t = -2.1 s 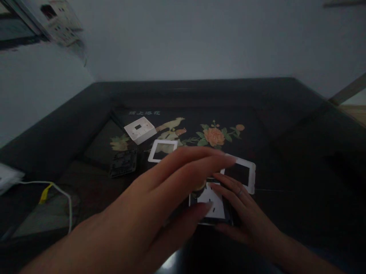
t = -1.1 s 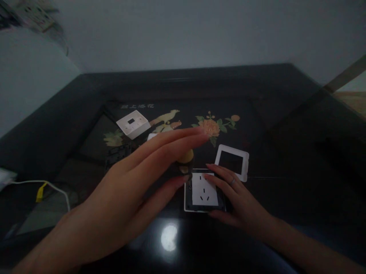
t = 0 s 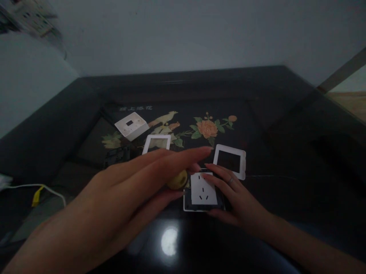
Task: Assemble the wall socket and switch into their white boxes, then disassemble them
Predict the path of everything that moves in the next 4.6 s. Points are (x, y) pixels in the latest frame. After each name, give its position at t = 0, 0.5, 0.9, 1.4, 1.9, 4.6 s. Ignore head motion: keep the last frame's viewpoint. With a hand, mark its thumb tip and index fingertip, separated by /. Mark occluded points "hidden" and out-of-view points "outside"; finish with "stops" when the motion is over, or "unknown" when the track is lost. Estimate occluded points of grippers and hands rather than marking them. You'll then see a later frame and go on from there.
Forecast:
yellow and black screwdriver: (179, 180) (184, 204) (182, 180) (187, 169) (182, 170) hidden
left hand: (176, 186)/(206, 153) (188, 197)/(226, 174) (184, 191)/(210, 172) (195, 184)/(207, 150) (189, 184)/(202, 152) unknown

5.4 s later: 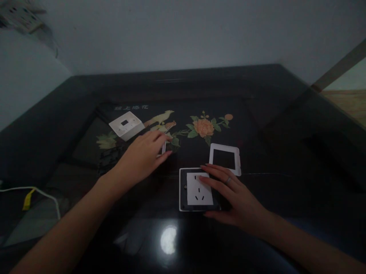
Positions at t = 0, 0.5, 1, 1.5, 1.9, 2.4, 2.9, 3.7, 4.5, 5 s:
white and gray socket module: (200, 190) (201, 189) (205, 184) (218, 177) (216, 180) (220, 176) (210, 169) (192, 169) (199, 153) (191, 159)
left hand: (169, 153)/(170, 144) (179, 208)/(198, 176) (183, 192)/(202, 174) (207, 192)/(213, 174) (204, 183)/(206, 180) (198, 159)/(207, 167) (195, 157)/(210, 165) (197, 166)/(205, 162) (137, 166)/(145, 165) (134, 166)/(141, 162)
right hand: (205, 210)/(199, 179) (206, 214)/(200, 177) (219, 188)/(202, 176) (229, 176)/(229, 191) (226, 180)/(222, 192) (231, 170)/(221, 168) (222, 173)/(211, 159) (202, 170)/(191, 156) (208, 156)/(200, 144) (201, 166)/(191, 152)

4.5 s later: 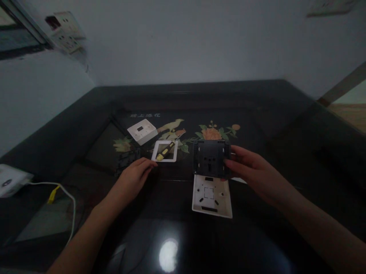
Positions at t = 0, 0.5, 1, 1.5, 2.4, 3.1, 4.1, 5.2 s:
white and gray socket module: (211, 158) (203, 164) (166, 192) (164, 198) (139, 196) hidden hidden (121, 173)
white mounting box: (211, 195) (211, 195) (211, 195) (211, 195) (166, 186) (152, 178) (146, 178) (147, 176)
white square cover frame: (238, 179) (238, 179) (238, 179) (238, 179) (190, 160) (180, 155) (177, 165) (179, 166)
black switch module: (128, 160) (128, 160) (128, 160) (128, 160) (128, 160) (137, 159) (134, 153) (127, 150)
left hand: (151, 168)/(157, 168) (148, 168)/(154, 165) (161, 172)/(166, 169) (163, 183)/(170, 170) (153, 188)/(155, 174) (144, 159)/(148, 157) (133, 151)/(138, 149) (221, 218)/(216, 217)
right hand: (220, 161)/(212, 149) (213, 170)/(203, 156) (181, 201)/(168, 197) (219, 177)/(210, 163) (174, 191)/(175, 166) (158, 182)/(163, 159) (159, 197)/(160, 169) (214, 191)/(209, 196)

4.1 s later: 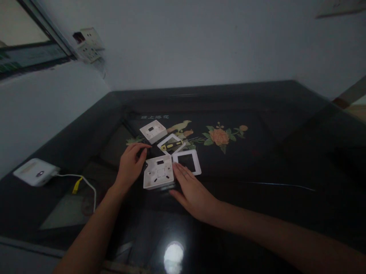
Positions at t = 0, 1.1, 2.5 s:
left hand: (145, 149)/(150, 148) (229, 215)/(224, 214) (229, 212)/(224, 213)
right hand: (170, 192)/(170, 166) (222, 188)/(218, 193) (223, 188)/(218, 191)

